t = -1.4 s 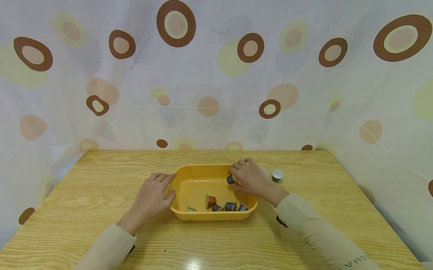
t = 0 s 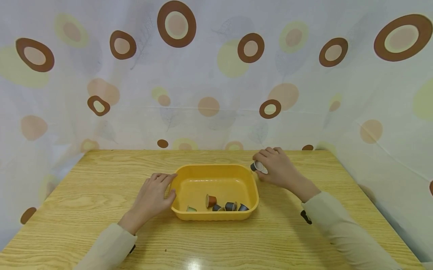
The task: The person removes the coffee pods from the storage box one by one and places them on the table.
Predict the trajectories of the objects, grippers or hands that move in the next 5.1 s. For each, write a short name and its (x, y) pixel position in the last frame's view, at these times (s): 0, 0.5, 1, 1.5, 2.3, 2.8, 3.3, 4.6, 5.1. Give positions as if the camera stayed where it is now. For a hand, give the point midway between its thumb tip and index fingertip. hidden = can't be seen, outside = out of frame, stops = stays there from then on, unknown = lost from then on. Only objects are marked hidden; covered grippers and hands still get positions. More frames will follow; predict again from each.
dark coffee pod with silver lid: (256, 166) (265, 173) (266, 180) (266, 185) stops
right hand: (258, 165) (266, 170) (266, 178) (265, 182) (265, 183) (265, 183) (266, 183) (256, 177) (247, 183)

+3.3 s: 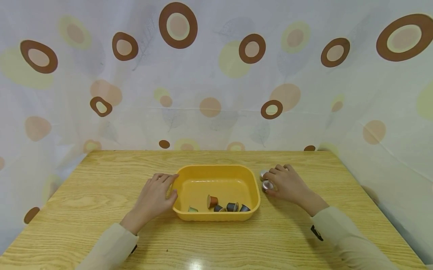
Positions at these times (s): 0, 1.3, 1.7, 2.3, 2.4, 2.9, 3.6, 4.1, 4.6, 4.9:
right hand: (268, 183) (257, 178) (248, 183) (240, 191) (239, 193) (236, 199) (236, 202) stops

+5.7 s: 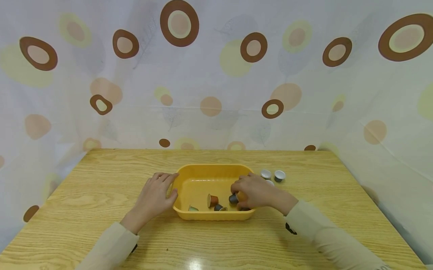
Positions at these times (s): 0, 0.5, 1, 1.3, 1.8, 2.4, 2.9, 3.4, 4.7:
black coffee pod with silver lid: (233, 199) (240, 191) (247, 182) (252, 178) (262, 174) (274, 176) (280, 181) (283, 184) (283, 185)
right hand: (239, 199) (244, 191) (250, 182) (253, 177) (263, 173) (275, 176) (281, 180) (283, 184) (281, 185)

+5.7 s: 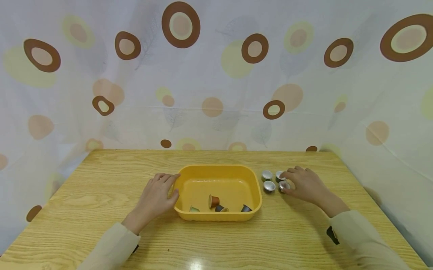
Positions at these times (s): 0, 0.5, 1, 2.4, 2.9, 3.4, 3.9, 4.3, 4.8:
right hand: (284, 183) (279, 180) (269, 180) (250, 194) (247, 199) (247, 201) stops

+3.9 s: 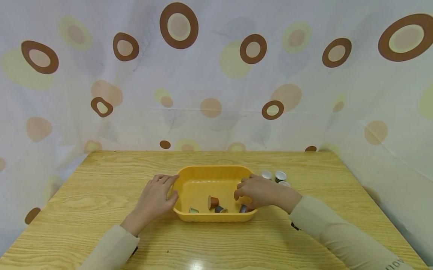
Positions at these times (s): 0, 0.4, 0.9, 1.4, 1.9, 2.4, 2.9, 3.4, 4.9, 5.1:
blue-gray coffee pod with silver lid: (244, 209) (243, 208) (241, 207) (240, 206) (239, 205) (240, 201) (244, 194) (250, 187) (282, 176) (287, 175)
right hand: (245, 204) (245, 204) (244, 203) (244, 204) (244, 203) (245, 200) (248, 193) (255, 186) (282, 175) (287, 175)

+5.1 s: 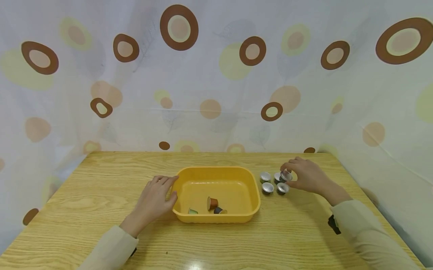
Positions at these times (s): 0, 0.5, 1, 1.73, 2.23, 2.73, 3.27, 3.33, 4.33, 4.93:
blue-gray coffee pod with silver lid: (286, 176) (293, 177) stops
right hand: (286, 176) (293, 176) (294, 178) (293, 177) (292, 177) (294, 175) (289, 174) (288, 174) (263, 179) (244, 186)

